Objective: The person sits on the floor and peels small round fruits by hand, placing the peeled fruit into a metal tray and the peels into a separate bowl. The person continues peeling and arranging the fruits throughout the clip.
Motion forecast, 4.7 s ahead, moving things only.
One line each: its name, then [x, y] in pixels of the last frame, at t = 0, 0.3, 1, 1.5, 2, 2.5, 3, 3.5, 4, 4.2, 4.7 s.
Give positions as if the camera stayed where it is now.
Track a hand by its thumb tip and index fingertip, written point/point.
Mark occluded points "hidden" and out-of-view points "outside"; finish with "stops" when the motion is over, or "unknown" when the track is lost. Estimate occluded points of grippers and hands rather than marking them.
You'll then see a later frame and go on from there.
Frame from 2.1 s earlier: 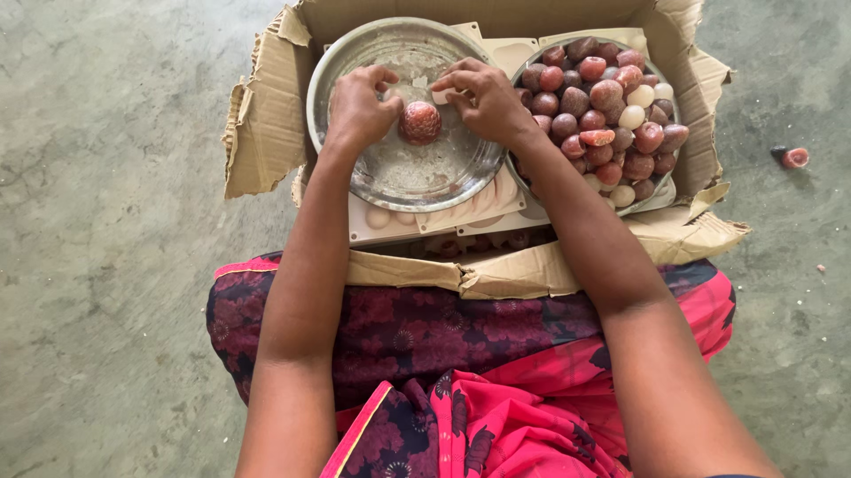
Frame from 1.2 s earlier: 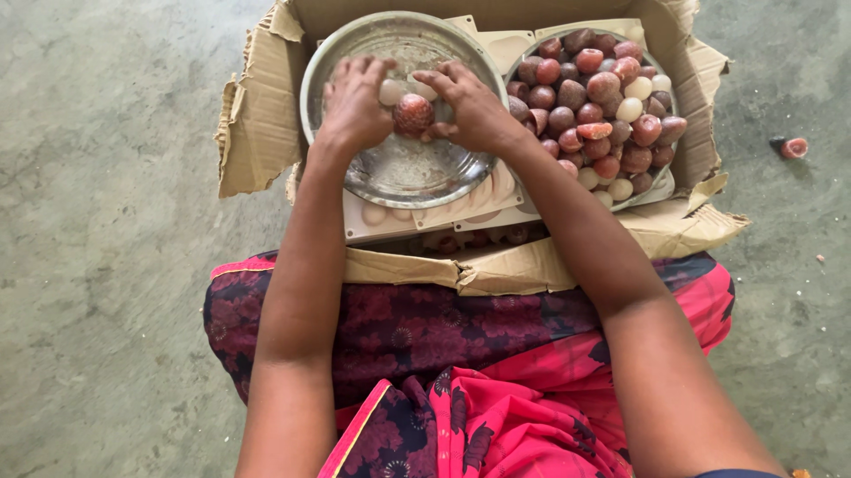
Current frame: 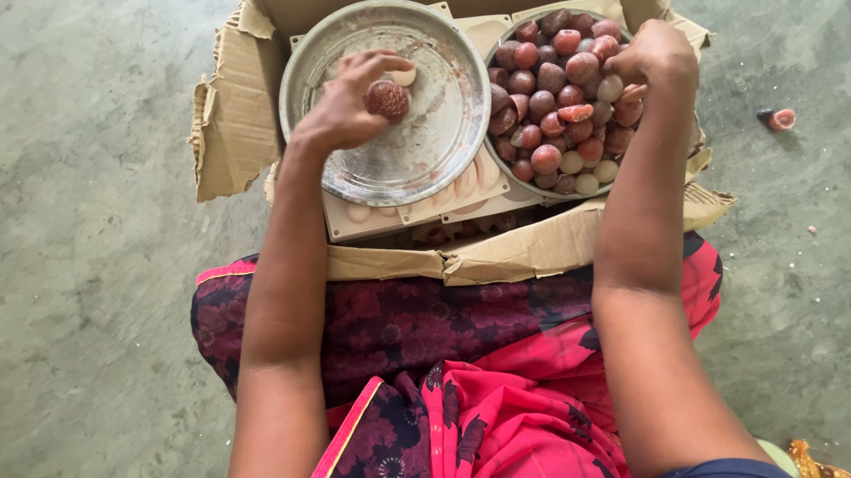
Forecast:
small white ball: hidden hidden [635, 47] [424, 53] [396, 62] [415, 88] stops
small white ball: hidden hidden [629, 81] [536, 83] [407, 86] [417, 114] stops
small white ball: hidden hidden hidden hidden hidden hidden hidden [631, 58] [577, 18] outside [403, 126]
left hand: [381, 129]/[405, 75] [388, 126]/[400, 65] [389, 82]/[394, 44] [418, 91]/[411, 44] [407, 68]/[390, 36] [353, 31]/[342, 51] [370, 47]/[366, 53] [375, 50]/[358, 43] [368, 47]/[358, 33] [371, 47]/[386, 57] [351, 80]/[351, 61]
right hand: [614, 72]/[634, 66] [613, 77]/[634, 68] [620, 60]/[649, 35] [418, 62]/[433, 36] [415, 82]/[408, 35] [423, 119]/[425, 98] [420, 104]/[418, 88] [634, 66]/[638, 38] [653, 27]/[649, 17] [550, 15]/[557, 13] [401, 135]/[398, 109]

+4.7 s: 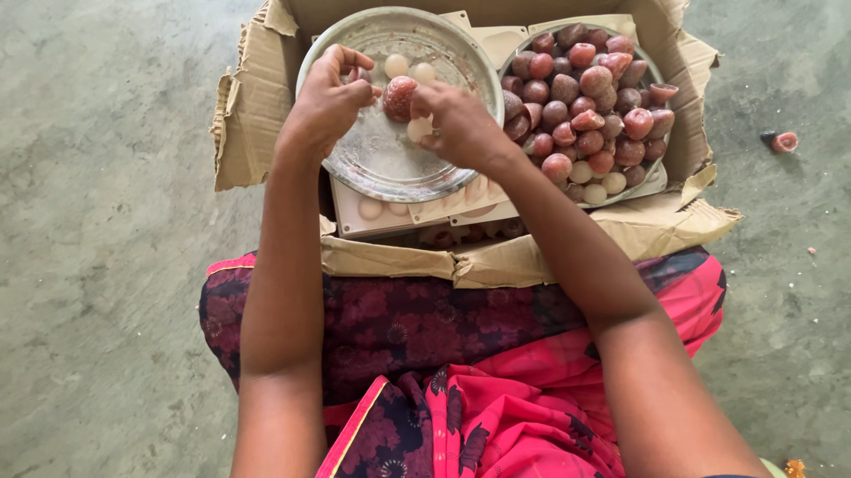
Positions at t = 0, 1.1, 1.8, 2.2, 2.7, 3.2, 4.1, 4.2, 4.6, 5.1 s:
small white ball: [420, 130] [422, 131] [422, 131] [422, 131] [422, 131] [394, 132] [357, 89] [362, 91] [358, 91] [368, 100]
small red ball: hidden hidden hidden [423, 104] [360, 99] [363, 95] hidden hidden hidden [353, 93]
small dark brown ball: hidden hidden hidden [431, 73] [450, 133] [440, 163] [434, 161] stops
left hand: [371, 83]/[371, 64] [376, 107]/[364, 98] [370, 92]/[367, 75] [417, 117]/[408, 101] [363, 101]/[354, 81] [364, 99]/[361, 75] [359, 119]/[348, 73] [361, 110]/[367, 67] [357, 98]/[352, 83] [363, 96]/[352, 75]
right hand: [418, 139]/[416, 113] [558, 94]/[561, 81] [554, 104]/[550, 79] [427, 97]/[436, 59] [448, 146]/[443, 121] [445, 174]/[412, 126] [434, 175]/[402, 130] [435, 174]/[406, 133] [436, 173]/[414, 140] [433, 172]/[423, 147]

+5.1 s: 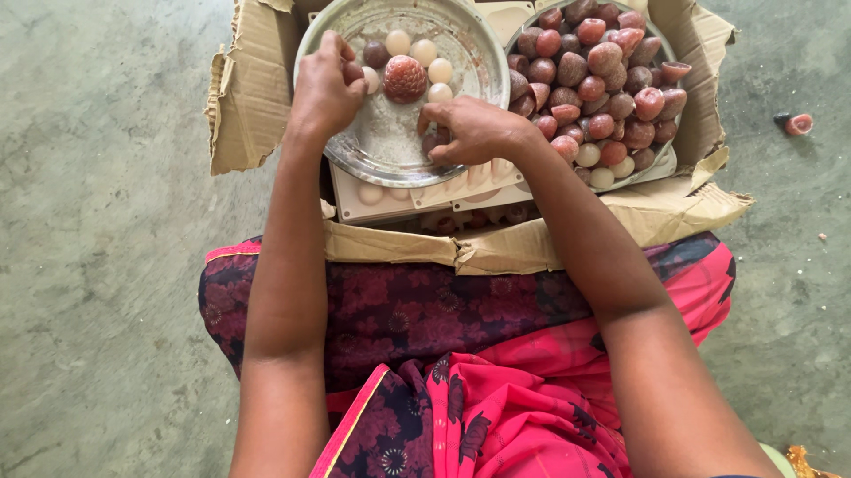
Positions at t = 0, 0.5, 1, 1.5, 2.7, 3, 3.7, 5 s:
small white ball: [440, 70] [440, 70] [440, 70] [440, 70] [436, 75] [432, 88] [450, 104] [450, 104]
small white ball: [439, 93] [439, 93] [439, 93] [439, 93] [395, 123] [388, 117] [401, 166] [401, 166]
small red ball: [352, 73] [377, 103] stops
small dark brown ball: [435, 139] [432, 135] [413, 115] [448, 98] [413, 112] stops
left hand: [364, 77]/[352, 54] [376, 113]/[370, 90] [350, 79]/[319, 50] [376, 112]/[352, 91] [383, 131]/[359, 92] [378, 122]/[362, 83] [387, 118]/[366, 79] [391, 91]/[371, 61]
right hand: [435, 157]/[425, 131] [433, 150]/[425, 128] [421, 125]/[411, 106] [453, 106]/[451, 90] [456, 85]/[441, 61] [449, 92]/[439, 76] [555, 36]/[572, 25] [444, 90]/[443, 54]

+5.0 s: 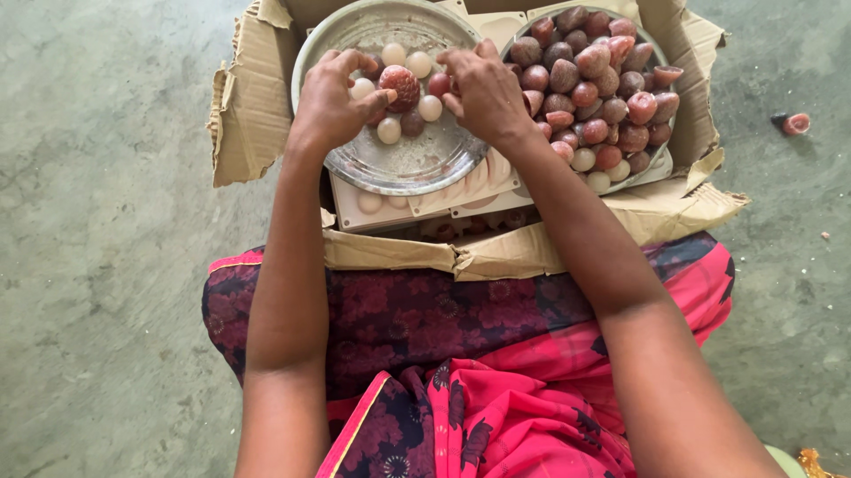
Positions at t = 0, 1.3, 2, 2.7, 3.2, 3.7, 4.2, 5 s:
round metal tray: [398, 97] [402, 97] [413, 130] stops
small white ball: [419, 64] [419, 64] [419, 64] [419, 64] [419, 64] [419, 64] [419, 64] [393, 91]
small red ball: [439, 85] [439, 114] stops
small red ball: hidden hidden hidden [595, 55] [459, 60] [425, 63] [437, 65] [431, 73]
left hand: [392, 99]/[372, 70] [353, 72]/[316, 51] [310, 125]/[309, 102] [345, 82]/[304, 62] [388, 110]/[413, 87] [374, 106]/[398, 79] [381, 96]/[393, 83] [384, 99]/[387, 81]
right hand: [444, 97]/[442, 61] [496, 69]/[501, 65] [504, 89]/[512, 67] [583, 95]/[618, 79] [466, 74]/[455, 46] [429, 80]/[424, 46] [446, 83]/[444, 54] [447, 87]/[431, 56]

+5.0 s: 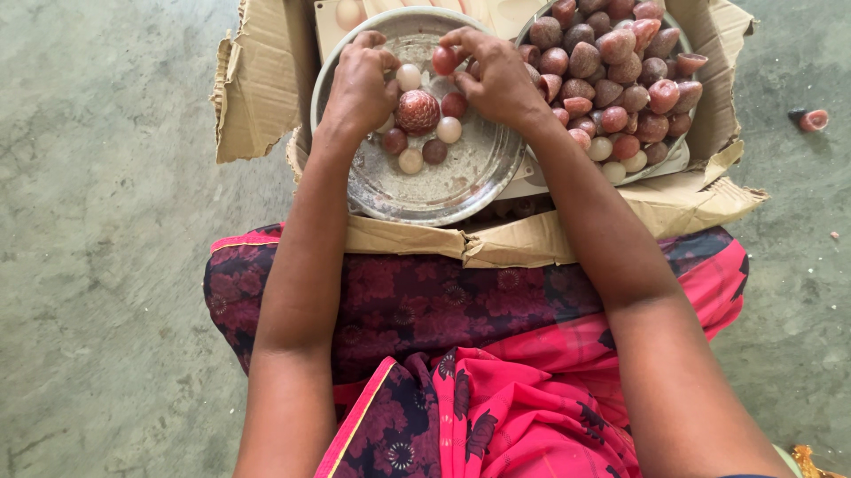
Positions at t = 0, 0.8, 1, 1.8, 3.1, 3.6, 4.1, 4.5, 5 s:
small white ball: hidden [387, 62] [419, 46] [447, 66] [425, 75] [439, 80] stops
small red ball: [444, 60] [446, 62] [450, 53] [452, 28] [458, 66] [462, 73] [472, 89] [477, 87] [484, 84]
left hand: [394, 85]/[397, 67] [391, 71]/[389, 44] [416, 57]/[413, 38] [442, 71]/[447, 68] [392, 66]/[417, 41] [371, 64]/[388, 41] [402, 181]/[376, 53] [411, 178]/[373, 65] [394, 150]/[379, 75]
right hand: [459, 74]/[444, 41] [462, 77]/[447, 44] [462, 66]/[452, 34] [451, 44]/[450, 20] [428, 78]/[440, 64] [447, 88]/[438, 65] [461, 115]/[462, 84] [468, 162]/[466, 153] [483, 105]/[467, 85]

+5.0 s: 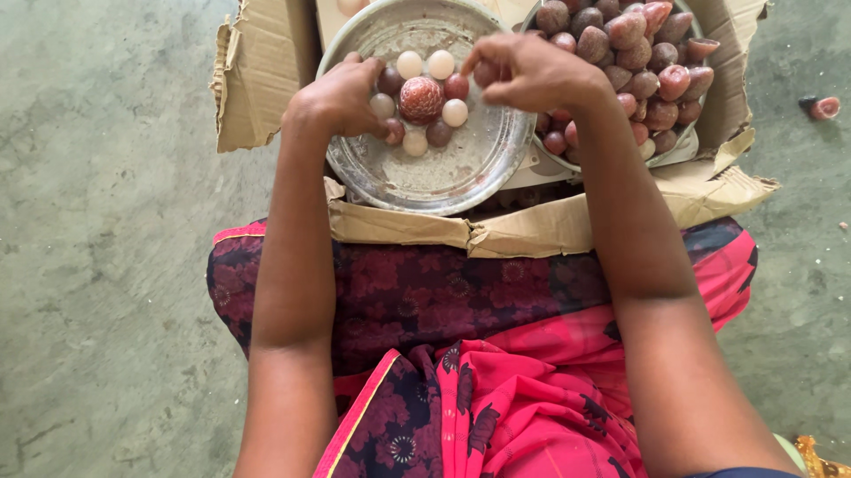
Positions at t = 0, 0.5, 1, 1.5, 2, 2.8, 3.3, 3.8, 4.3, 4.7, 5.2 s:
small red ball: [487, 73] [473, 52] [473, 62] stops
small red ball: hidden [493, 51] [491, 70] [489, 88] [479, 101] stops
small red ball: hidden hidden hidden hidden hidden hidden [547, 79] [475, 132] stops
left hand: [396, 141]/[380, 65] [392, 140]/[388, 51] [378, 123]/[370, 41] [384, 120]/[371, 45] [383, 113]/[369, 43] [450, 27]/[443, 9] [482, 40]/[485, 45] [452, 50]/[451, 24] [466, 115]/[484, 103] [472, 142]/[481, 137] [466, 134]/[473, 125]
right hand: [486, 95]/[469, 74] [480, 60]/[471, 39] [481, 71]/[479, 48] [486, 100]/[494, 83] [509, 56]/[514, 44] [598, 125]/[621, 75] [556, 95]/[566, 72] [472, 143]/[480, 125] [490, 112]/[500, 90] [625, 115]/[638, 100] [600, 149]/[613, 131]

